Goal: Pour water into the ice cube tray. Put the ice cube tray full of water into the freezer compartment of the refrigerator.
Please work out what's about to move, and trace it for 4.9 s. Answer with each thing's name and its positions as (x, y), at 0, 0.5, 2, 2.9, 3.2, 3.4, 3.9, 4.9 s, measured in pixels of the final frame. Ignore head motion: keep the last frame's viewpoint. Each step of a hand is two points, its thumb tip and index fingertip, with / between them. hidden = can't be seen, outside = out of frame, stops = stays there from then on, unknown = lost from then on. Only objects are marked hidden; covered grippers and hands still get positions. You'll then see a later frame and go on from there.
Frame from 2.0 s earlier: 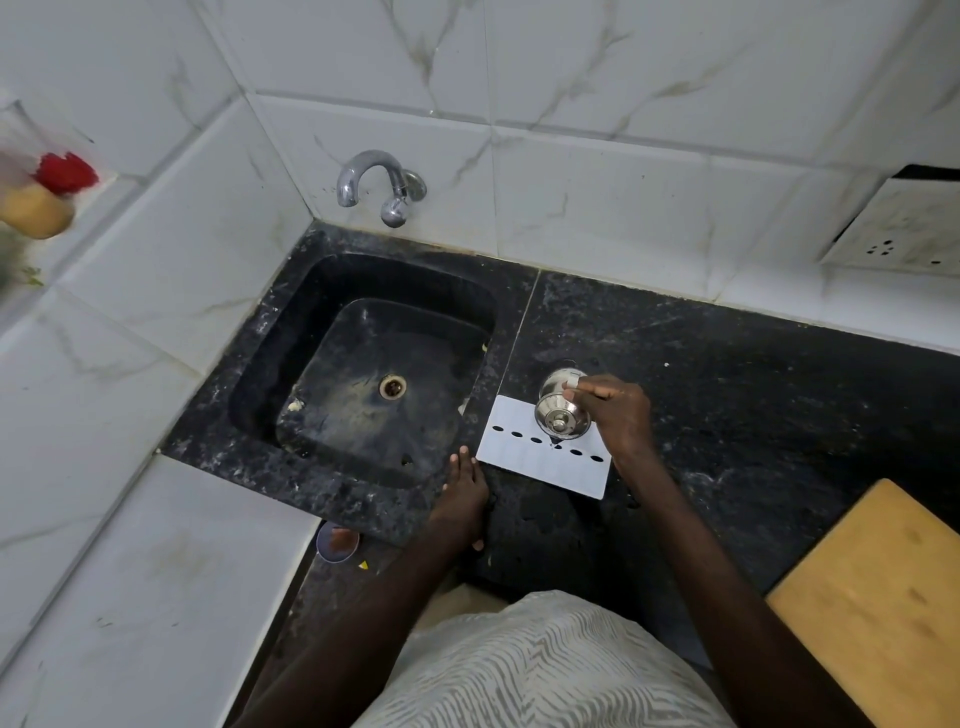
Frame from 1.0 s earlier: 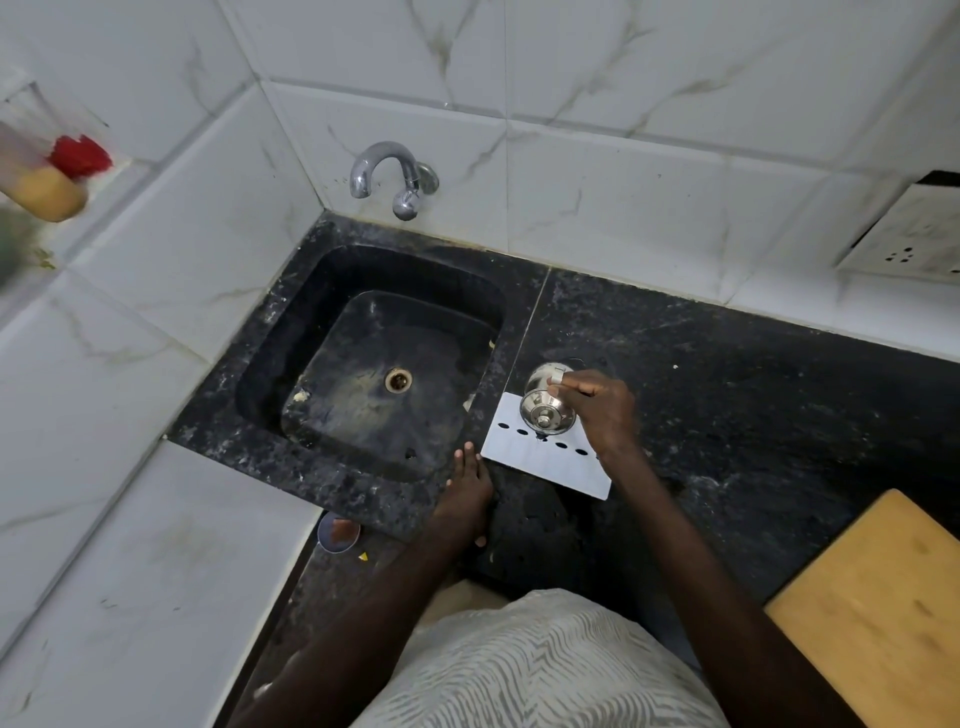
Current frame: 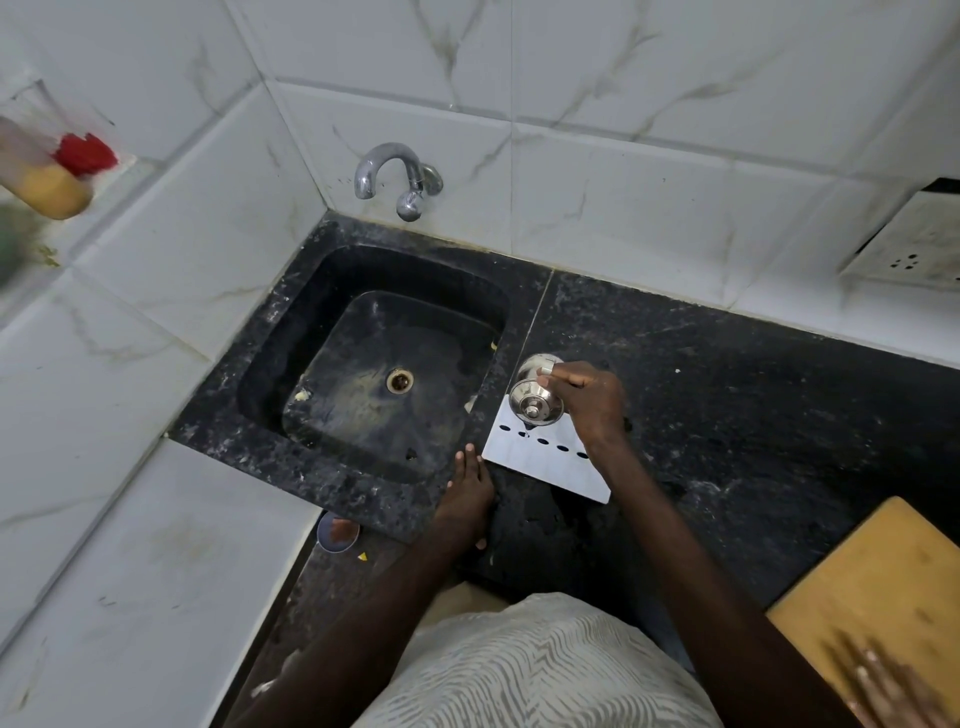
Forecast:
small steel pouring pot: (535, 392) (531, 388) (554, 369) (575, 355) stops
white ice cube tray: (550, 449) (550, 449) (550, 449) (550, 449) (550, 449) (554, 448) (551, 470) (467, 506)
left hand: (474, 546)/(475, 453) (472, 545)/(475, 454) (470, 514)/(475, 447) (475, 532)/(478, 451) (475, 543)/(475, 450) (473, 484)/(469, 441) (491, 449)/(490, 451) (380, 504)/(388, 523)
right hand: (544, 384)/(547, 373) (537, 375)/(544, 367) (563, 345)/(569, 346) (619, 382)/(613, 388) (614, 464)/(625, 453) (612, 470)/(622, 455) (606, 484)/(611, 468) (536, 473)/(534, 452)

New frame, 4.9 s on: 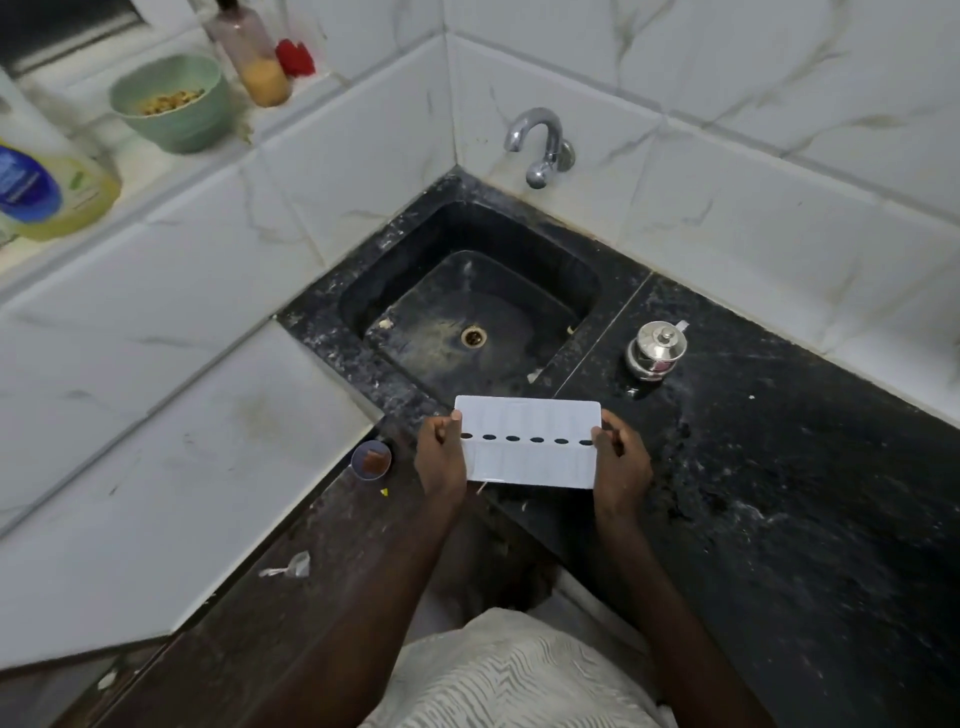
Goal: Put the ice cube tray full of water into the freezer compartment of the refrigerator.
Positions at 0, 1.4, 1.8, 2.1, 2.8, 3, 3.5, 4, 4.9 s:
white ice cube tray: (526, 441) outside outside outside outside outside outside outside hidden
left hand: (453, 413)/(453, 433) outside outside outside outside outside outside outside unknown
right hand: (598, 432)/(602, 414) (39, 718)/(34, 709) outside outside outside outside outside outside unknown

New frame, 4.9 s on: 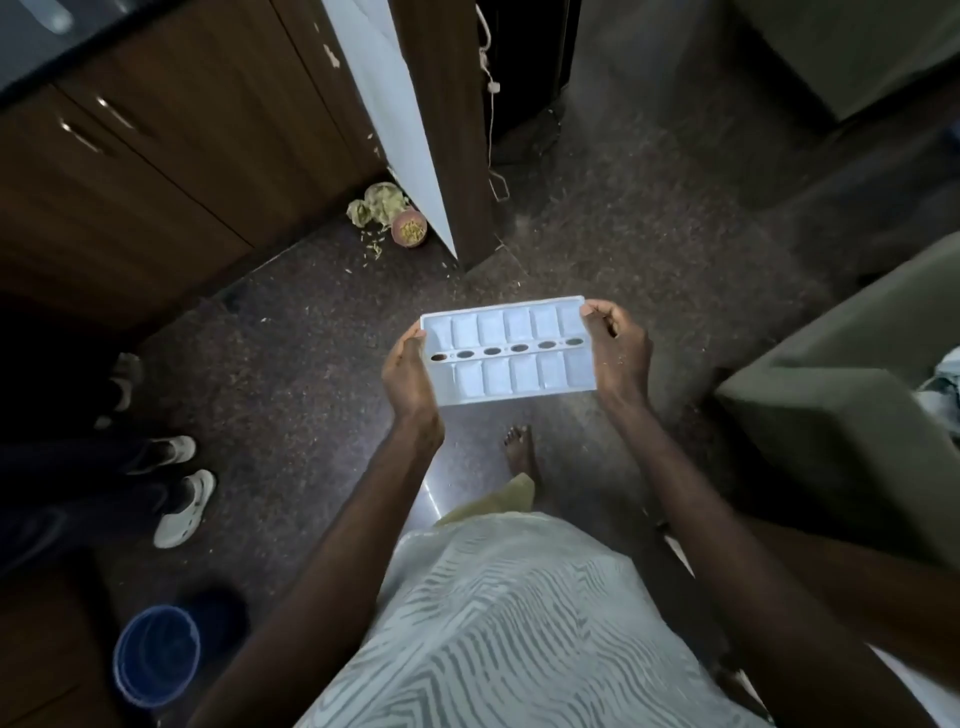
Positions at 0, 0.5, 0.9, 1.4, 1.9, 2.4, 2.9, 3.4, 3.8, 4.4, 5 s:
white ice cube tray: (506, 351) (546, 171) (613, 68) outside outside outside outside outside outside outside outside
left hand: (423, 341)/(428, 328) (472, 167)/(472, 163) (538, 80)/(540, 78) outside outside outside outside outside outside outside outside
right hand: (588, 313)/(583, 311) (623, 121)/(615, 123) (679, 2)/(673, 4) outside outside outside outside outside outside outside outside

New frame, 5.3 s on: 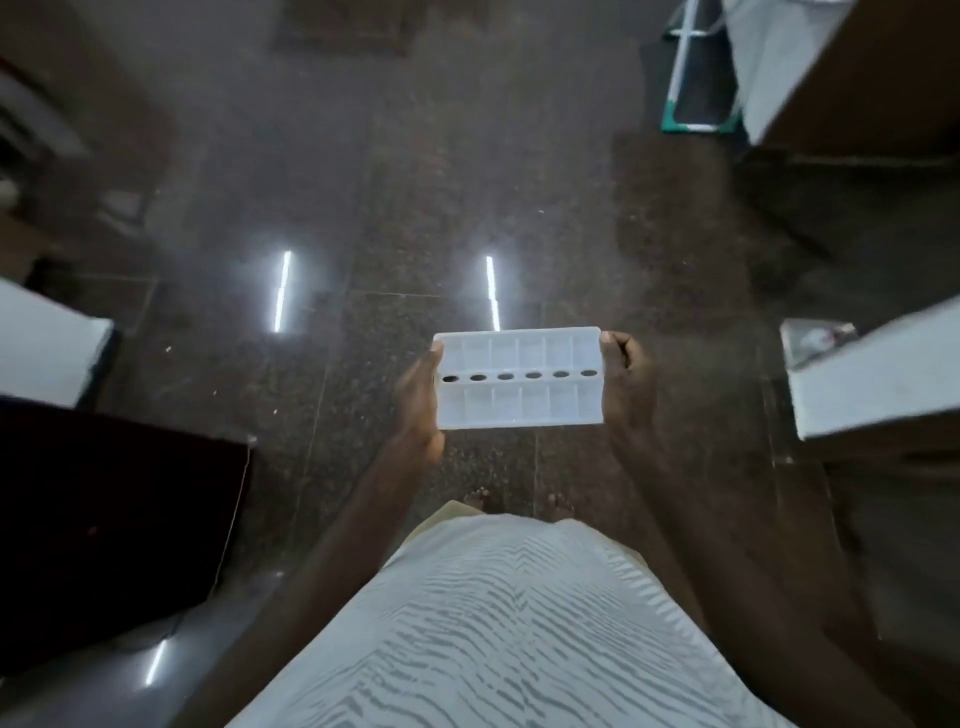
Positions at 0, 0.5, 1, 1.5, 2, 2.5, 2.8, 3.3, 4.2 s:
white ice cube tray: (519, 377) (463, 415) (326, 525) (125, 619) outside outside outside outside outside
maroon refrigerator door: (113, 518) (113, 518) (113, 518) (113, 518) (113, 518) (113, 518) (113, 518) outside outside
left hand: (442, 347)/(456, 355) (372, 448)/(392, 442) (237, 618)/(265, 597) outside/(69, 705) outside outside outside outside outside
right hand: (605, 339)/(595, 345) (508, 328)/(505, 342) (334, 421)/(337, 429) (106, 508)/(129, 516) outside outside outside outside outside

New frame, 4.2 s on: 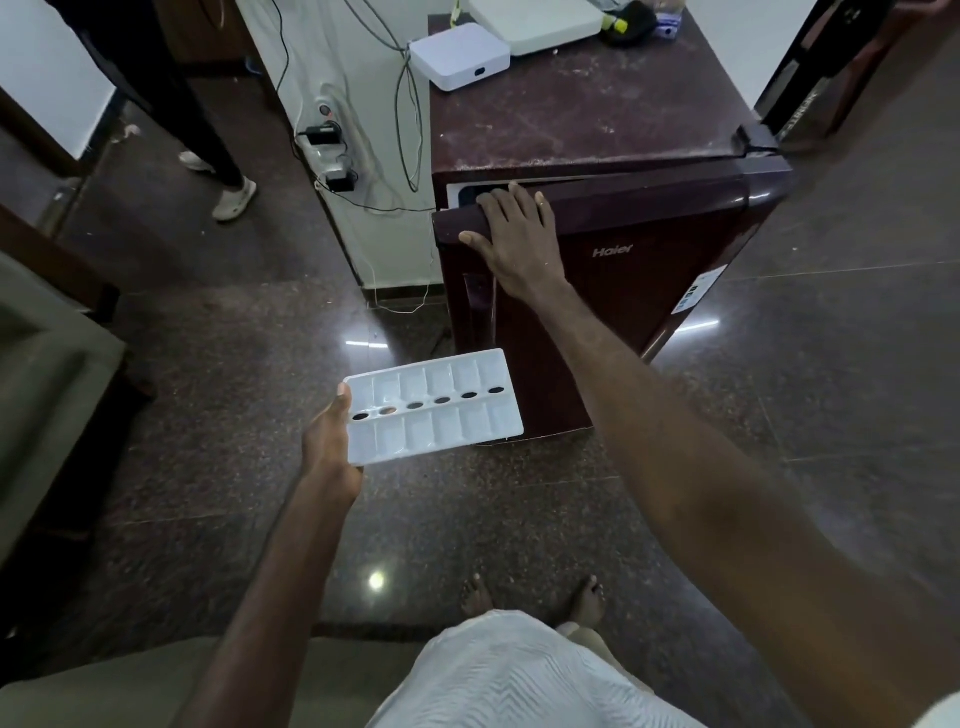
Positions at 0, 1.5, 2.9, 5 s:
white ice cube tray: (432, 405) (559, 606) (583, 286) hidden
maroon refrigerator door: (600, 300) (708, 410) (736, 337) (736, 337)
left hand: (352, 385)/(369, 391) (461, 545)/(463, 532) (513, 273)/(521, 283) unknown
right hand: (470, 229)/(489, 200) (756, 393)/(770, 353) (638, 290)/(633, 286) unknown

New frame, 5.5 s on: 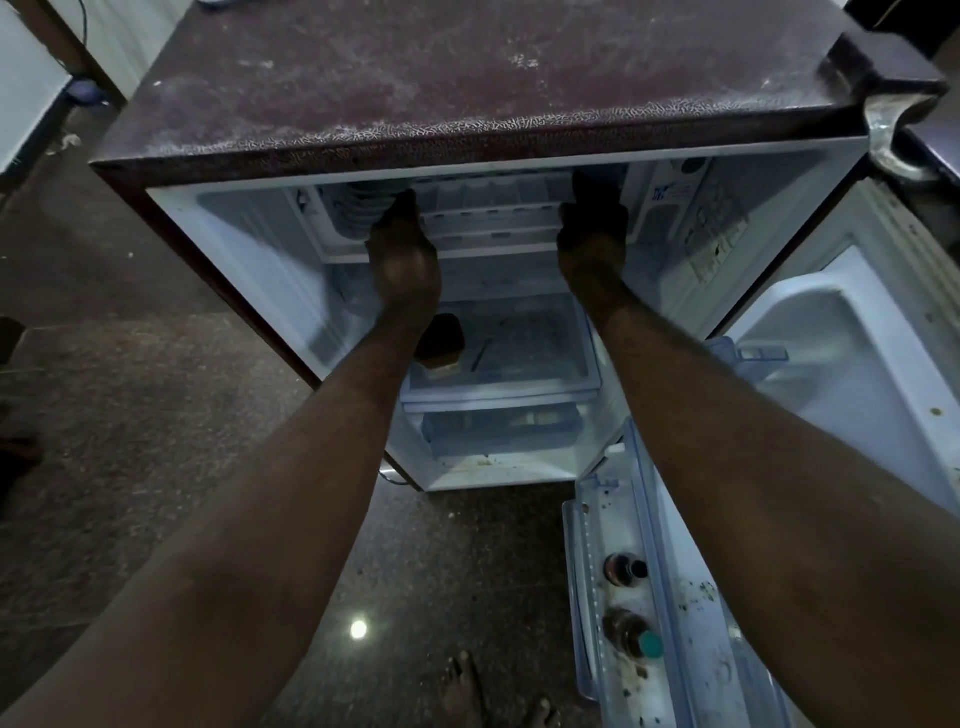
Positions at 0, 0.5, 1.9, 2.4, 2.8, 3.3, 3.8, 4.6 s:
maroon refrigerator door: (810, 480) (810, 480) (841, 594) (818, 569) (842, 621) (710, 520) (594, 515) (545, 399)

